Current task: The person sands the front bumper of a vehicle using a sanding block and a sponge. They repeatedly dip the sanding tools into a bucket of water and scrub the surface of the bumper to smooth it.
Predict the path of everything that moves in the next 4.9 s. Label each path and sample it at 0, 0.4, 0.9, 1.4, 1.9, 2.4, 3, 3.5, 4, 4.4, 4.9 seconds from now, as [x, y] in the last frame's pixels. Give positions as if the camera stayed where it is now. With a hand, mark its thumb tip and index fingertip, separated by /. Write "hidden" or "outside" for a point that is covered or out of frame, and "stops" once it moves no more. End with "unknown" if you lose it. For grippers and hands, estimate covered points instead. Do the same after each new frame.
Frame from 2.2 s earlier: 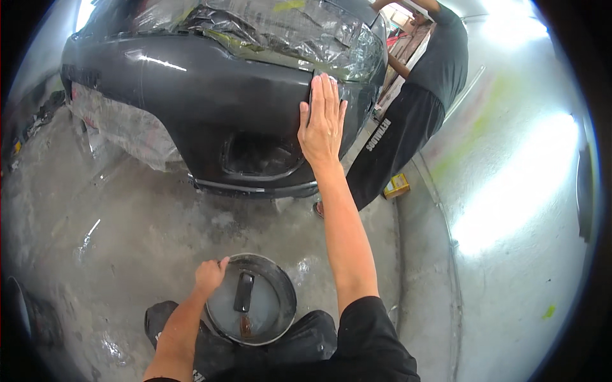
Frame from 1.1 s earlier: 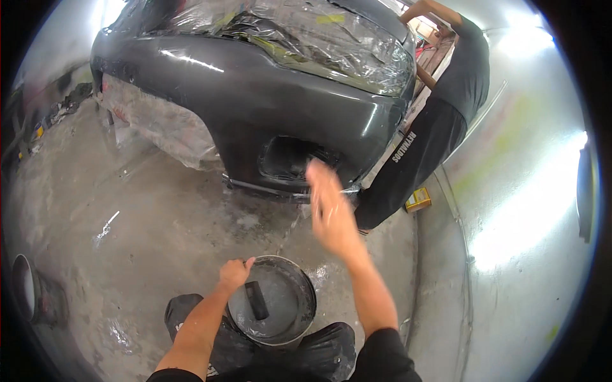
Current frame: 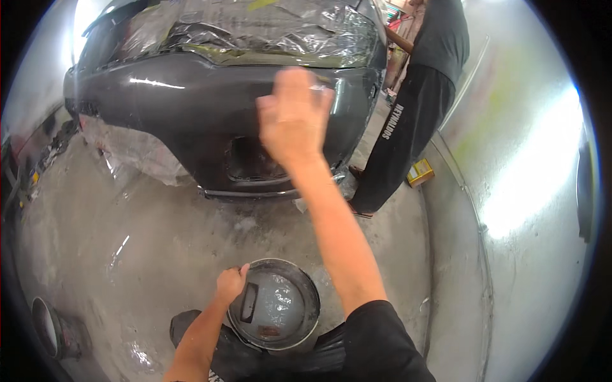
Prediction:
yellow sponge with grey sandpaper: [304, 86] [361, 81] [341, 85] [372, 78] [348, 85] [368, 83] [224, 85] [262, 82] [251, 84] [338, 87] [342, 86]
right hand: [262, 101]/[284, 76] [344, 77]/[362, 70] [319, 91]/[336, 75] [364, 72]/[369, 66] [330, 98]/[341, 76] [356, 81]/[364, 70] [200, 115]/[205, 86] [233, 103]/[245, 74] [217, 102]/[235, 76] [312, 90]/[329, 77] [319, 91]/[335, 74]

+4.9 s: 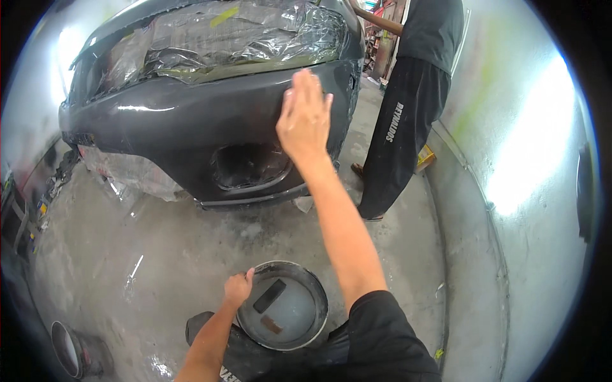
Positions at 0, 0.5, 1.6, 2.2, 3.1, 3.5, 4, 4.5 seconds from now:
yellow sponge with grey sandpaper: [308, 84] [337, 75] [237, 94] [333, 130] [241, 133] [254, 107] [322, 106] [295, 122]
left hand: [252, 270]/[245, 279] [254, 271]/[248, 280] [251, 271]/[246, 281] [264, 267]/[258, 278] [259, 269]/[254, 280] [250, 269]/[246, 279] stops
right hand: [286, 94]/[300, 74] [329, 71]/[334, 62] [225, 134]/[217, 97] [318, 131]/[338, 109] [228, 175]/[223, 139] [232, 143]/[234, 109] [297, 111]/[325, 98] [271, 137]/[291, 110]

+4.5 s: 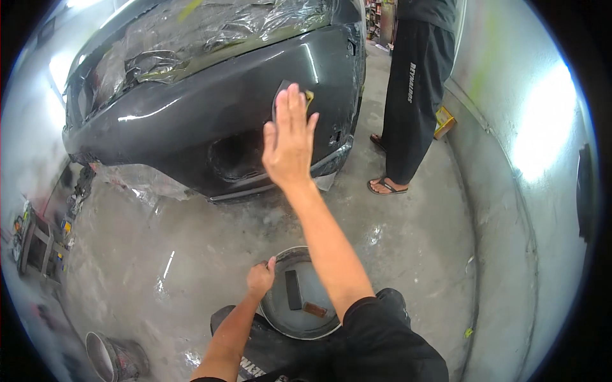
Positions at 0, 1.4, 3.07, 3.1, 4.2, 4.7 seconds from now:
yellow sponge with grey sandpaper: [293, 99] [306, 75] [312, 161] [306, 170] [260, 188] [223, 158]
right hand: [269, 119]/[287, 87] [272, 84]/[298, 57] [293, 149]/[318, 133] [286, 170]/[311, 154] [259, 220]/[244, 193] [224, 190]/[208, 162]

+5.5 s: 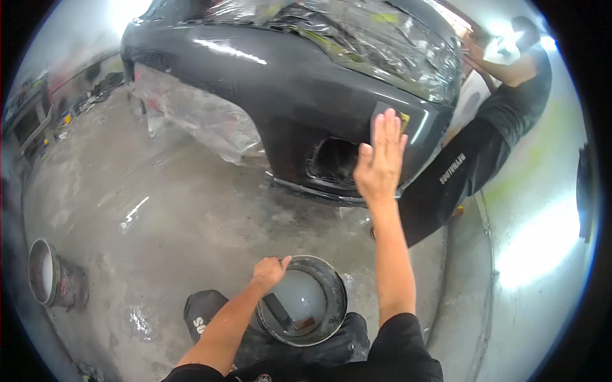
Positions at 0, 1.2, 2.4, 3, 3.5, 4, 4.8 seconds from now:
yellow sponge with grey sandpaper: [390, 120] [312, 282] hidden hidden hidden hidden hidden
grey plastic stool: hidden [300, 349] hidden hidden hidden outside hidden
left hand: [290, 258]/[277, 266] [261, 253]/[244, 259] [172, 336]/[161, 329] outside unknown
right hand: [361, 141]/[381, 115] [306, 285]/[304, 274] [125, 69]/[124, 126] [377, 284]/[379, 293] outside outside [296, 288]/[295, 294]

